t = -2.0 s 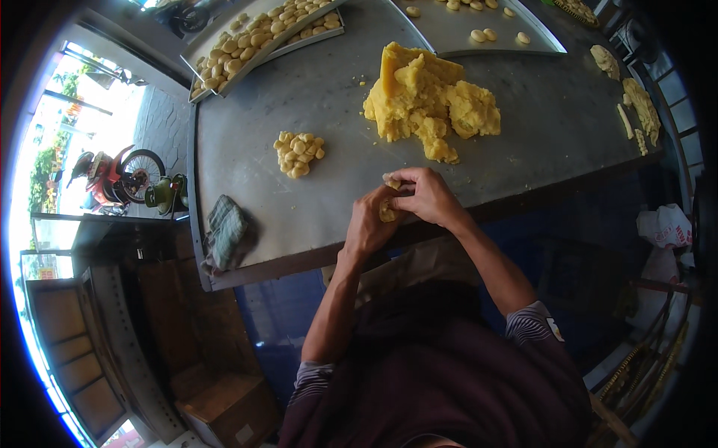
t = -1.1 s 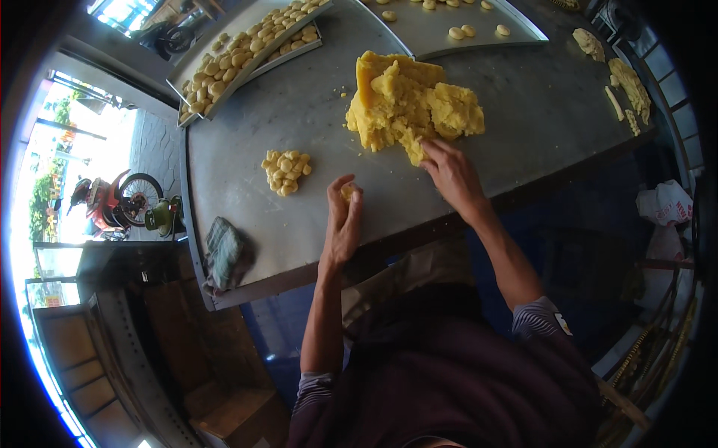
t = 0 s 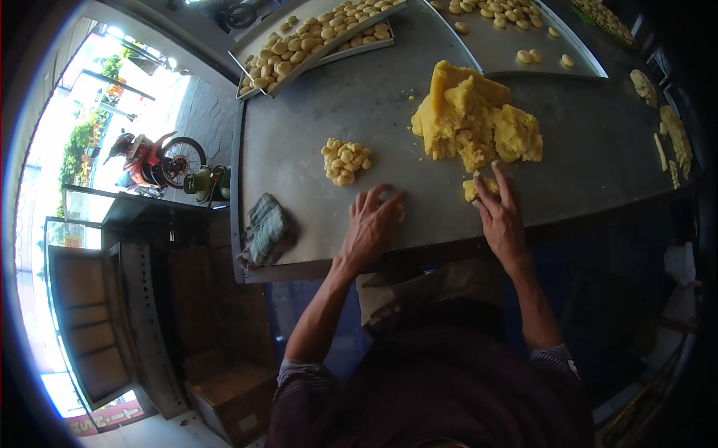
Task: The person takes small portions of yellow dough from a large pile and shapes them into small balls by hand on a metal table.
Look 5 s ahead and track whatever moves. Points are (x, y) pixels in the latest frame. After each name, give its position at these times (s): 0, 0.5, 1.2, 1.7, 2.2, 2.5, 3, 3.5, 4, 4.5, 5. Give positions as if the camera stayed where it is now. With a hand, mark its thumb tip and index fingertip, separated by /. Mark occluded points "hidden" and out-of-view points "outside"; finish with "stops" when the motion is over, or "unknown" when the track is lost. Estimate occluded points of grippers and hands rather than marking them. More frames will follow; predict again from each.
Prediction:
small lump of yellow dough: (477, 189) (475, 171) (473, 175) (476, 174) (476, 174) (476, 174) (476, 174) (476, 174) (472, 174) (468, 176) (465, 164)
pale dough piece: hidden hidden hidden hidden hidden (394, 205) (414, 216) (422, 220) (409, 217) (396, 213) (384, 210)
pinch of yellow dough: hidden hidden (489, 178) (506, 182) (492, 204) (494, 189) (433, 197) (423, 215) hidden hidden hidden
left hand: (396, 209)/(396, 197) (331, 165)/(329, 148) (398, 165)/(387, 151) (407, 175)/(398, 161) (399, 181)/(391, 170) (388, 198)/(378, 191) (429, 203)/(428, 200) (438, 219)/(431, 207) (433, 203)/(430, 206) (400, 210)/(402, 206) (373, 168)/(372, 173)
right hand: (483, 201)/(481, 174) (481, 188)/(481, 164) (494, 189)/(492, 166) (507, 183)/(500, 165) (501, 226)/(492, 205) (501, 202)/(497, 180) (441, 217)/(432, 200) (426, 228)/(423, 202) (470, 174)/(471, 138) (478, 199)/(473, 177) (474, 181)/(468, 165)

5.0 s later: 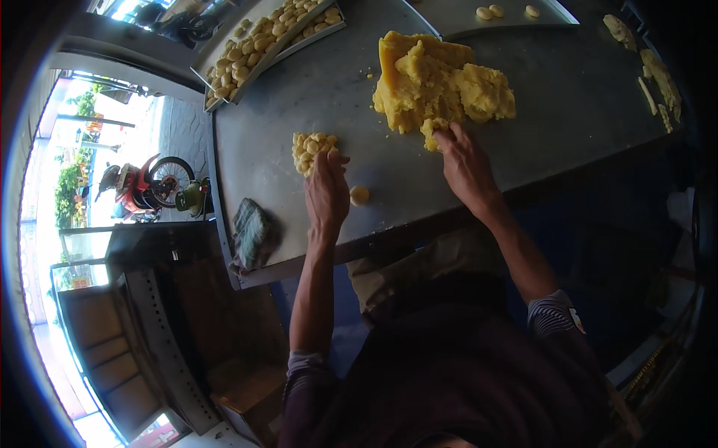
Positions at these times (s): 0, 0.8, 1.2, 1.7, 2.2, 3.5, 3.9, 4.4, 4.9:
left hand: (340, 155)/(341, 160) (294, 140)/(298, 120) (269, 146)/(268, 142) (361, 154)/(347, 142) (388, 166)/(377, 146) (419, 155)/(417, 147) (400, 177)/(394, 175) (406, 182)/(397, 170) (412, 182)/(407, 178)
right hand: (448, 149)/(439, 134) (451, 145)/(454, 115) (447, 142)/(445, 113) (445, 148)/(440, 123) (468, 150)/(464, 127) (428, 167)/(419, 146) (401, 178)/(391, 165) (399, 180)/(391, 170) (406, 182)/(392, 162)

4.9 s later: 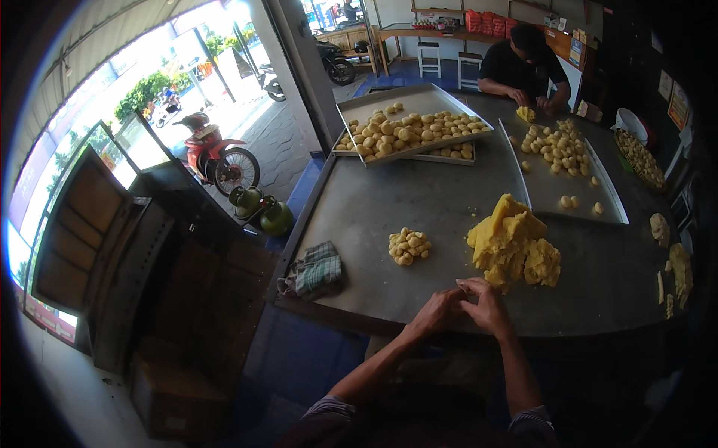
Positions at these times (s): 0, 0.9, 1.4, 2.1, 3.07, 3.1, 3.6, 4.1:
pale dough piece: (445, 294) (429, 292) (429, 292) hidden hidden hidden hidden hidden
left hand: (466, 303)/(463, 299) (433, 284)/(434, 278) (438, 257)/(435, 252) (397, 243)/(400, 231) (454, 277)/(451, 255) (455, 277)/(452, 255) (435, 272)/(428, 260) (438, 285)/(433, 282)
right hand: (461, 301)/(460, 282) (499, 294)/(504, 288) (503, 291)/(506, 290) (503, 299)/(510, 276) (516, 290)/(515, 274) (519, 286)/(520, 269) (505, 292)/(507, 280) (509, 318)/(508, 298)

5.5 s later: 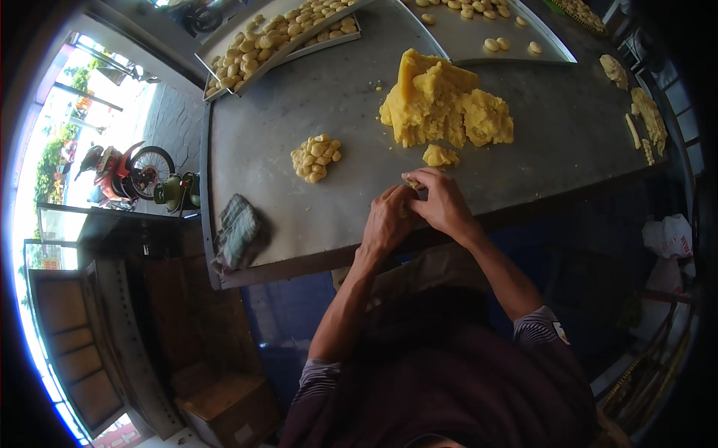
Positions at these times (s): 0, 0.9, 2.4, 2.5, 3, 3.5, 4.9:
pale dough piece: hidden hidden hidden hidden hidden (367, 209) (389, 200)
left hand: (415, 210)/(414, 197) (395, 185)/(395, 182) (317, 156)/(313, 143) (318, 165)/(315, 156) (372, 168)/(355, 161) (384, 160)/(377, 147) (405, 200)/(397, 191)
right hand: (411, 200)/(407, 172) (461, 167)/(458, 150) (452, 175)/(453, 154) (451, 176)/(455, 153) (447, 158)/(447, 141) (460, 161)/(459, 141) (404, 211)/(391, 195)

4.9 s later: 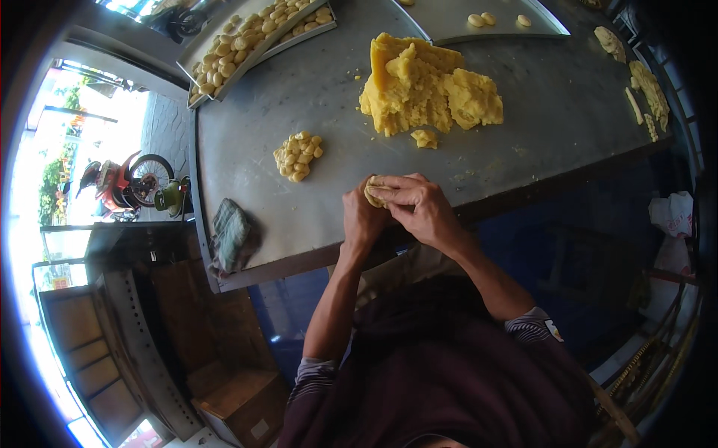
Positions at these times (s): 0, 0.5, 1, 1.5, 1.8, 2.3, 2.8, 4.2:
small lump of yellow dough: (424, 139) (424, 139) (424, 139) (424, 139) (421, 137) (448, 136) (439, 145) (433, 147)
left hand: (392, 190)/(383, 183) (393, 190)/(382, 180) (405, 192)/(390, 181) (408, 197)/(400, 183) (387, 174)/(391, 187) (375, 172)/(378, 164) (364, 182)/(357, 176) (310, 160)/(303, 142)
right hand: (389, 203)/(374, 188) (393, 197)/(380, 185) (394, 183)/(393, 157) (392, 189)/(384, 162) (428, 142)/(421, 125) (452, 148)/(449, 129) (450, 154)/(443, 134) (439, 152)/(439, 132)

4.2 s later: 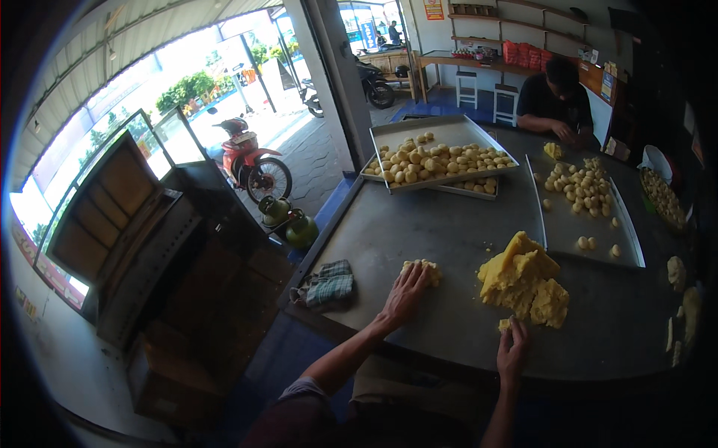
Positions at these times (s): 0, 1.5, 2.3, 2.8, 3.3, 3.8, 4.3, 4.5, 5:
small lump of yellow dough: (505, 326) (513, 325) (485, 327) (464, 328) hidden hidden hidden hidden hidden
large chunk of yellow dough: (550, 304) (550, 304) (550, 304) (550, 304) (550, 304) (548, 302) (533, 305) stops
pale dough piece: hidden (428, 323) hidden hidden (448, 334) (448, 329) (448, 324) (448, 321) (432, 320)
left hand: (423, 284)/(428, 268) (456, 296)/(456, 276) (437, 312)/(432, 304) (460, 332)/(460, 325) (456, 339)/(454, 329) (455, 325)/(449, 335) (446, 321)/(449, 323) (449, 319)/(451, 323) (430, 314)/(427, 314)
right hand: (506, 332)/(514, 318) (514, 326)/(516, 308) (512, 344)/(515, 322) (465, 338)/(464, 322) (449, 339)/(454, 319) (545, 312)/(572, 295) (509, 324)/(547, 302) (488, 322)/(517, 301) (507, 324)/(518, 308)

